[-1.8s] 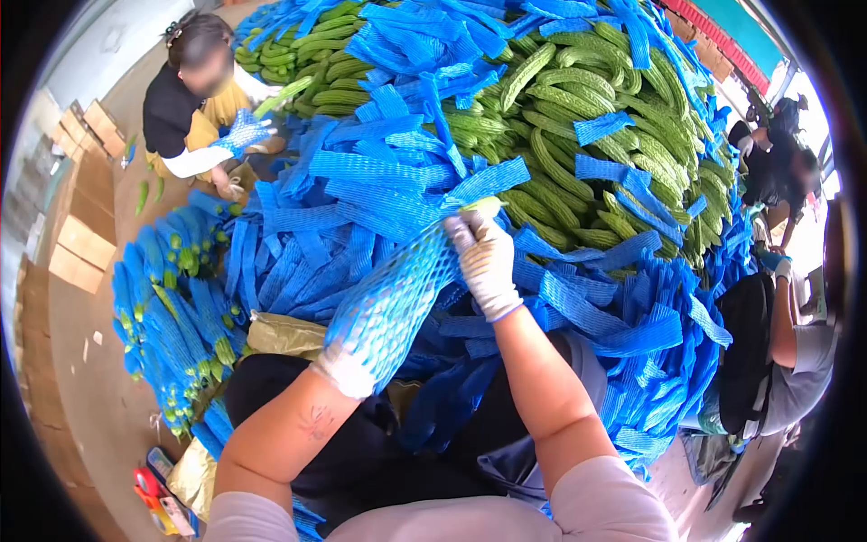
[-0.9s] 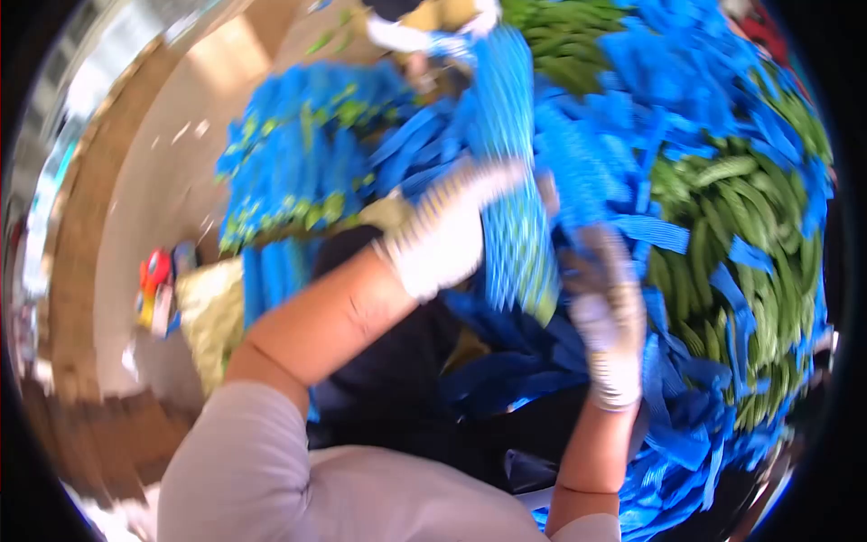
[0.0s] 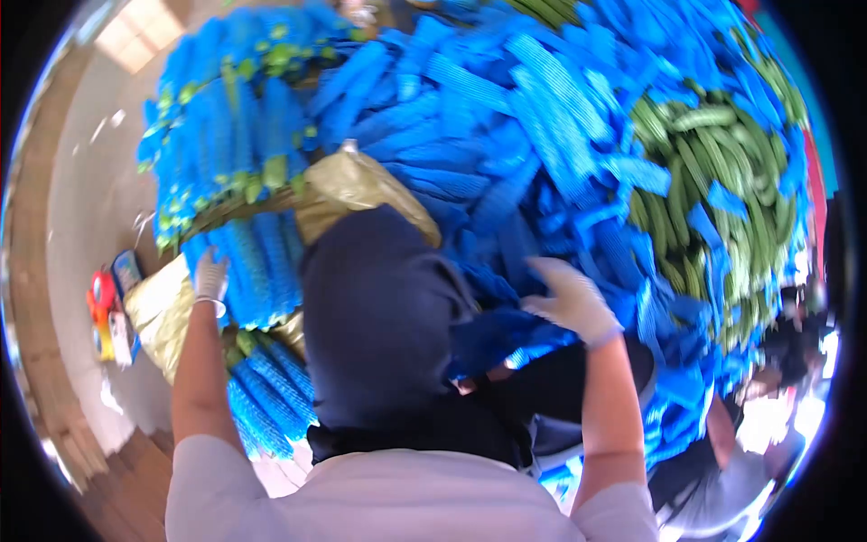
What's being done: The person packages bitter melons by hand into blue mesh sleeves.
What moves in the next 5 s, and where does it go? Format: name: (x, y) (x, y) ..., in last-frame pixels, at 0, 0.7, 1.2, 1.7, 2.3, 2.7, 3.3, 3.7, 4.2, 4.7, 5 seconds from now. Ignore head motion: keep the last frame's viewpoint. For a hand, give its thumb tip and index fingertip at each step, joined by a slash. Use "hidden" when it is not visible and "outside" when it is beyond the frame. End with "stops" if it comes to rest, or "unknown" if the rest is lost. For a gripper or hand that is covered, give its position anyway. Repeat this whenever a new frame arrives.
blue mesh sleeve: hidden (624, 186) (645, 219) (626, 204) (655, 218) (627, 204) (598, 196) (566, 208) (552, 216) (588, 217) (563, 243)
green bitter melon: hidden hidden hidden hidden hidden hidden hidden (650, 216) (651, 217) (668, 253) (631, 243)
left hand: (226, 258)/(217, 245) (629, 276)/(646, 247) (647, 217)/(642, 219) (652, 296)/(677, 278) (603, 208)/(605, 196) (598, 220)/(612, 197) (614, 177)/(632, 147) (616, 168)/(595, 152) (604, 180)/(585, 173) (662, 227)/(651, 174) (636, 266)/(638, 218)
right hand: (531, 303)/(536, 263) (653, 239)/(644, 229) (645, 231)/(634, 204) (629, 229)/(627, 215) (640, 234)/(640, 223) (607, 278)/(598, 265) (590, 304)/(577, 292) (652, 230)/(652, 228) (648, 224)/(652, 227) (684, 291)/(686, 252) (661, 264)/(670, 225)

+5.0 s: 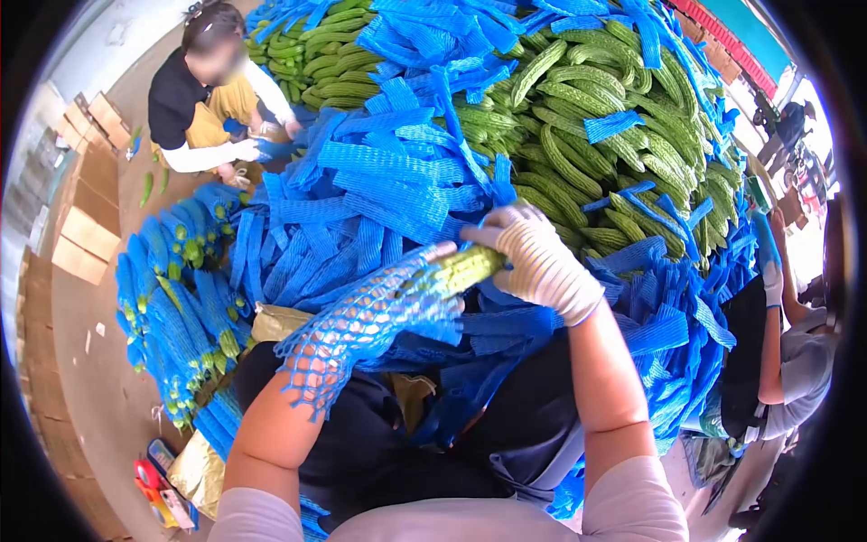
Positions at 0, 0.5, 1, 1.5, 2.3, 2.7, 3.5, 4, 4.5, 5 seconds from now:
blue mesh sleeve: (366, 322) (375, 291) (443, 234) (447, 246) (384, 249) (150, 342) (214, 427) hidden hidden hidden
green bitter melon: (447, 276) (404, 230) (433, 237) (441, 227) (387, 255) (155, 345) (215, 427) hidden hidden hidden
blue mesh sleeve: hidden hidden hidden hidden hidden hidden hidden (420, 305) (442, 231) (436, 216)
left hand: (447, 298)/(446, 248) (409, 235)/(416, 212) (410, 270)/(416, 243) (406, 243)/(414, 237) (368, 213)/(392, 211) (150, 333)/(141, 315) (213, 396)/(197, 387) (376, 284)/(383, 242) (432, 258)/(424, 227) (428, 238)/(424, 232)
right hand: (499, 269)/(477, 232) (422, 231)/(421, 233) (483, 181)/(490, 180) (449, 232)/(435, 212) (426, 268)/(409, 226) (450, 235)/(442, 218) (429, 327)/(426, 302) (438, 341)/(433, 339) (452, 263)/(450, 258) (424, 264)/(433, 253)

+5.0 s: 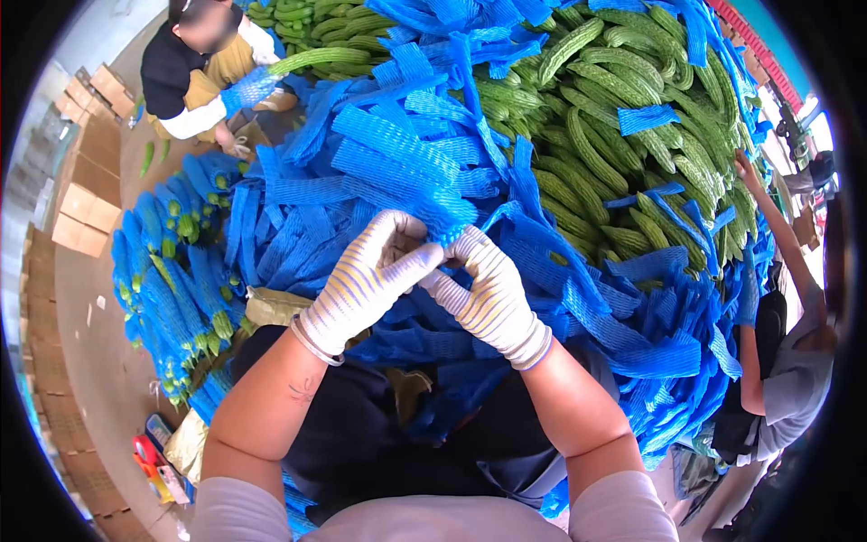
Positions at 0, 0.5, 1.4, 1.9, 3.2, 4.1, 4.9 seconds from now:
blue mesh sleeve: (444, 221) (428, 238) (466, 215) (429, 251) (357, 274) (353, 258) (355, 249)
bunch of blue mesh sleeves: (406, 156) (406, 156) (406, 156) (406, 156) (406, 156) (343, 189) (345, 170)
left hand: (433, 250)/(428, 239) (412, 254)/(415, 257) (425, 270)/(426, 254) (432, 270)/(441, 238) (415, 240)/(415, 200) (396, 229)/(397, 184) (405, 234)/(406, 183)
right hand: (425, 279)/(437, 266) (418, 282)/(428, 259) (443, 261)/(450, 249) (413, 317)/(409, 306) (466, 136)/(476, 124) (397, 258)/(384, 251) (504, 118)/(516, 100)

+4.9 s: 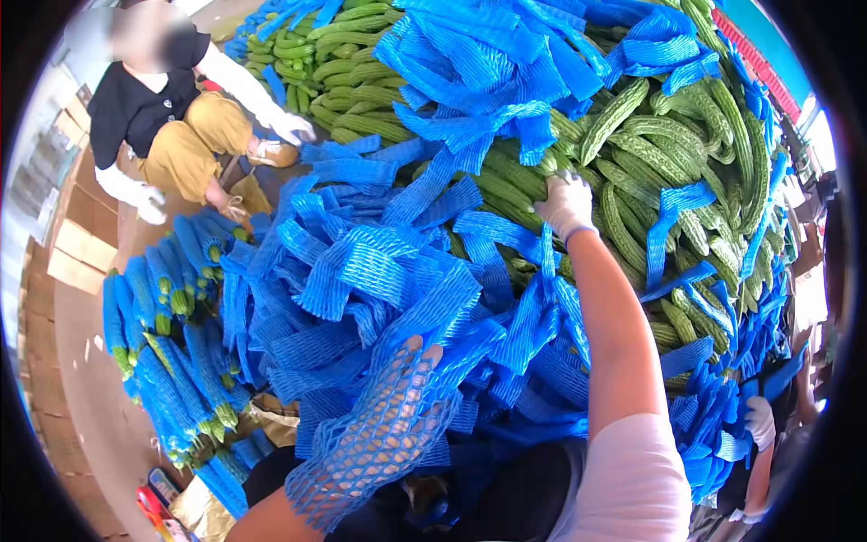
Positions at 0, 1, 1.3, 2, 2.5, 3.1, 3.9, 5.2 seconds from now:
blue mesh sleeve: (377, 434) (371, 521) (390, 500) (503, 450) (450, 515) (211, 506) hidden hidden
green bitter melon: (553, 165) (561, 440) (480, 348) (504, 450) (446, 508) (213, 509) hidden hidden
blue mesh sleeve: hidden hidden hidden hidden hidden hidden (378, 443) (518, 468)
left hand: (433, 406)/(436, 354) (466, 497)/(478, 482) (429, 415)/(433, 375) (479, 541)/(482, 502) (404, 530)/(397, 464) (200, 489)/(199, 474) (241, 513)/(229, 480) (523, 538)/(547, 527)
right hand: (539, 210)/(553, 185) (633, 431)/(656, 364) (484, 491)/(481, 429) (581, 372)/(620, 339) outside/(445, 463) (520, 484)/(507, 400) (371, 483)/(386, 436) (509, 469)/(525, 451)

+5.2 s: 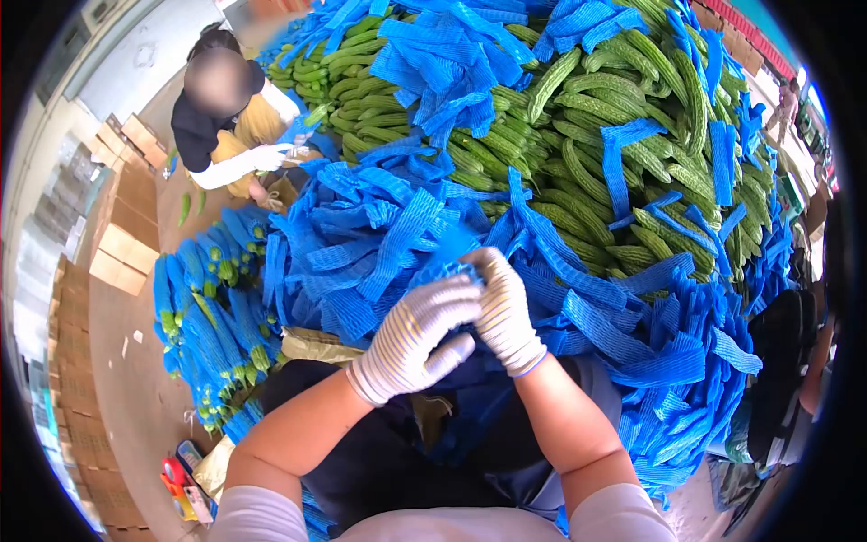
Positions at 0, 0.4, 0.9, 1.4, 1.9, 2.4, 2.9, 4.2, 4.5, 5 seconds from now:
blue mesh sleeve: (447, 257) (458, 277) (414, 270) (345, 266) (330, 285) (330, 340) (392, 400) (351, 344) (377, 330) (436, 264)
green bitter melon: hidden hidden hidden hidden (468, 155) (503, 174) (466, 160) (405, 229) (419, 280) (440, 264)
left hand: (468, 338)/(478, 309) (403, 283)/(416, 259) (425, 270)/(433, 250) (382, 233)/(376, 201) (370, 243)/(380, 226) (360, 250)/(369, 214) (360, 248)/(345, 194) (383, 269)/(381, 244) (408, 306)/(423, 274) (420, 350)/(415, 305)
right hand: (454, 281)/(460, 261) (420, 322)/(420, 303) (396, 350)/(387, 340) (374, 333)/(366, 327) (468, 176)/(486, 156) (570, 205)/(560, 215) (562, 252)/(534, 246) (386, 296)/(390, 296) (424, 251)/(428, 251) (484, 239)/(463, 235)

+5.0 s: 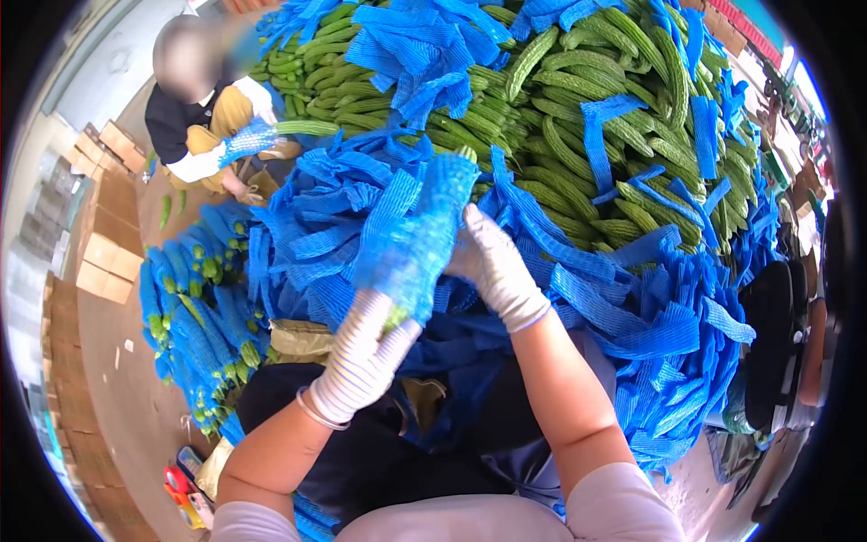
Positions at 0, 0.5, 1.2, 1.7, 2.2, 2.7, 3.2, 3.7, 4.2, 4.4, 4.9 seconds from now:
blue mesh sleeve: (420, 241) (401, 309) (151, 377) (247, 466) (244, 489) (357, 487) hidden hidden hidden hidden hidden
green bitter melon: (424, 241) (389, 291) (154, 378) (244, 464) (240, 485) (352, 483) hidden hidden hidden hidden hidden
blue mesh sleeve: hidden hidden hidden hidden hidden hidden hidden (395, 284) (403, 228) (409, 220) (413, 243)
left hand: (410, 330)/(401, 284) (349, 255)/(338, 225) (87, 344)/(106, 325) (239, 444)/(228, 444) (225, 468)/(240, 469) (354, 475)/(337, 479) (331, 463)/(328, 451) (292, 300)/(297, 269) (377, 261)/(376, 226) (394, 265)/(395, 235) (398, 257)/(402, 255)
right hand: (468, 213)/(446, 212) (406, 314)/(381, 297) (438, 259)/(414, 228) (418, 281)/(425, 255) (443, 292)/(447, 270) (469, 310)/(459, 291) (383, 317)/(386, 275) (391, 318)/(394, 281) (416, 257)/(419, 241) (425, 248)/(421, 232) (407, 257)/(404, 224)

